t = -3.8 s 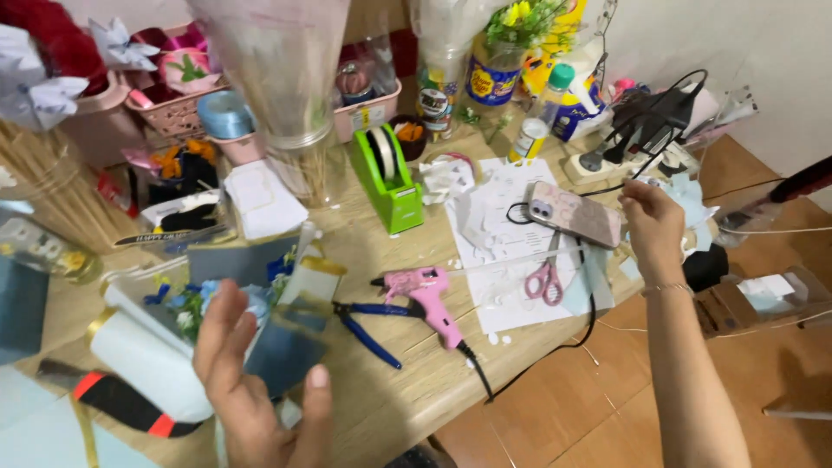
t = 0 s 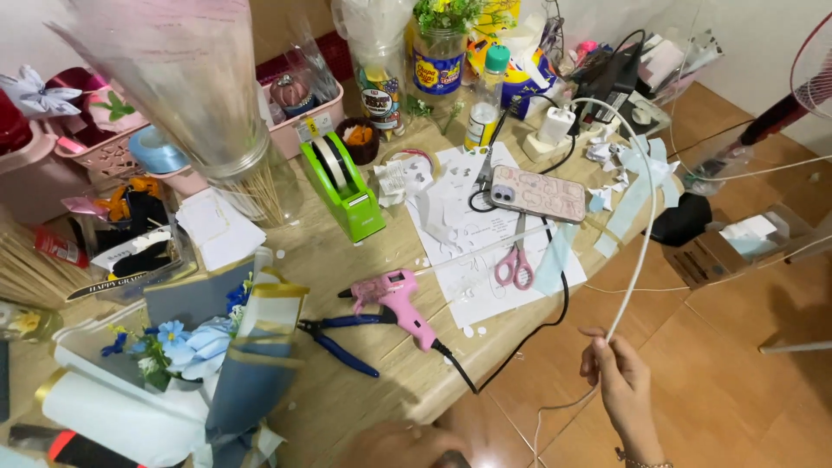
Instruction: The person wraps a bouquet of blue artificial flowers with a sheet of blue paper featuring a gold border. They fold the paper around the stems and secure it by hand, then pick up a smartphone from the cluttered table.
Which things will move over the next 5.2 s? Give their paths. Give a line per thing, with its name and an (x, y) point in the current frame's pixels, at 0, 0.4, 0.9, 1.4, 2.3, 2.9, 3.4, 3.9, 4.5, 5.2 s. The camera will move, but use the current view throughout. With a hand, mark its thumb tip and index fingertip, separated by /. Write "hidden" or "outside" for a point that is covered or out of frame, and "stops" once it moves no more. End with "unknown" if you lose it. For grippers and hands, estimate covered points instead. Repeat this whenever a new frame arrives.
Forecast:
smartphone in pink patterned case: (537, 194) (537, 194) (537, 194) (537, 194) (537, 194) (534, 194) (620, 182) (609, 276) (438, 347) (414, 365)
white charging cable: (642, 254) (563, 302) (501, 281) (470, 287) (576, 276) (567, 274) (626, 261) (613, 183) (591, 233) (586, 251)
left hand: (454, 462)/(457, 459) (547, 418)/(558, 442) (507, 287)/(534, 300) (500, 301)/(519, 325) (451, 460)/(454, 401) unknown
right hand: (599, 340)/(582, 333) (549, 373)/(532, 334) (515, 411)/(499, 418) (607, 396)/(604, 413) (611, 209)/(604, 188) (553, 227)/(568, 178) (627, 210)/(671, 161) (634, 334)/(683, 226) (611, 324)/(598, 275) (530, 352)/(519, 334)

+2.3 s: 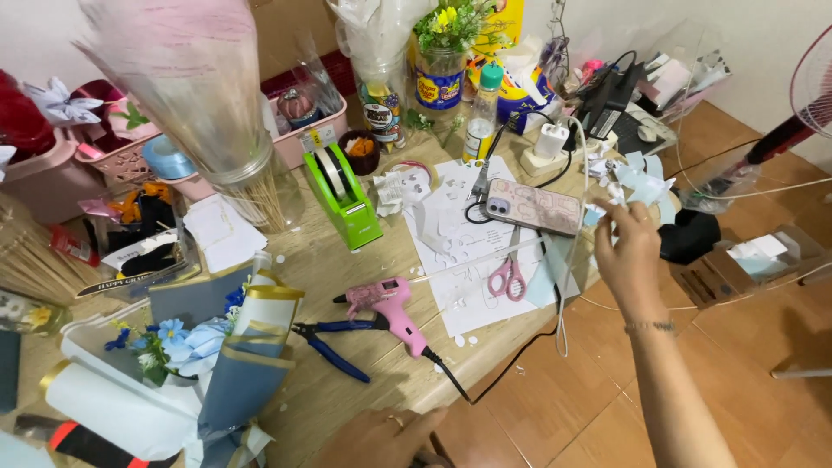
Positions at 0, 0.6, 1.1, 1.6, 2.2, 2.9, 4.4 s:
smartphone in pink patterned case: (533, 207) (528, 205) (609, 194) (583, 279) (419, 331) (398, 348) (706, 238)
white charging cable: (566, 286) (560, 285) (616, 273) (593, 194) (566, 241) (554, 256) (608, 284)
right hand: (601, 221)/(594, 200) (547, 238)/(564, 190) (617, 223)/(661, 176) (614, 343)/(659, 237) (583, 329)/(573, 281) (502, 353)/(491, 335) (751, 296)/(730, 283)

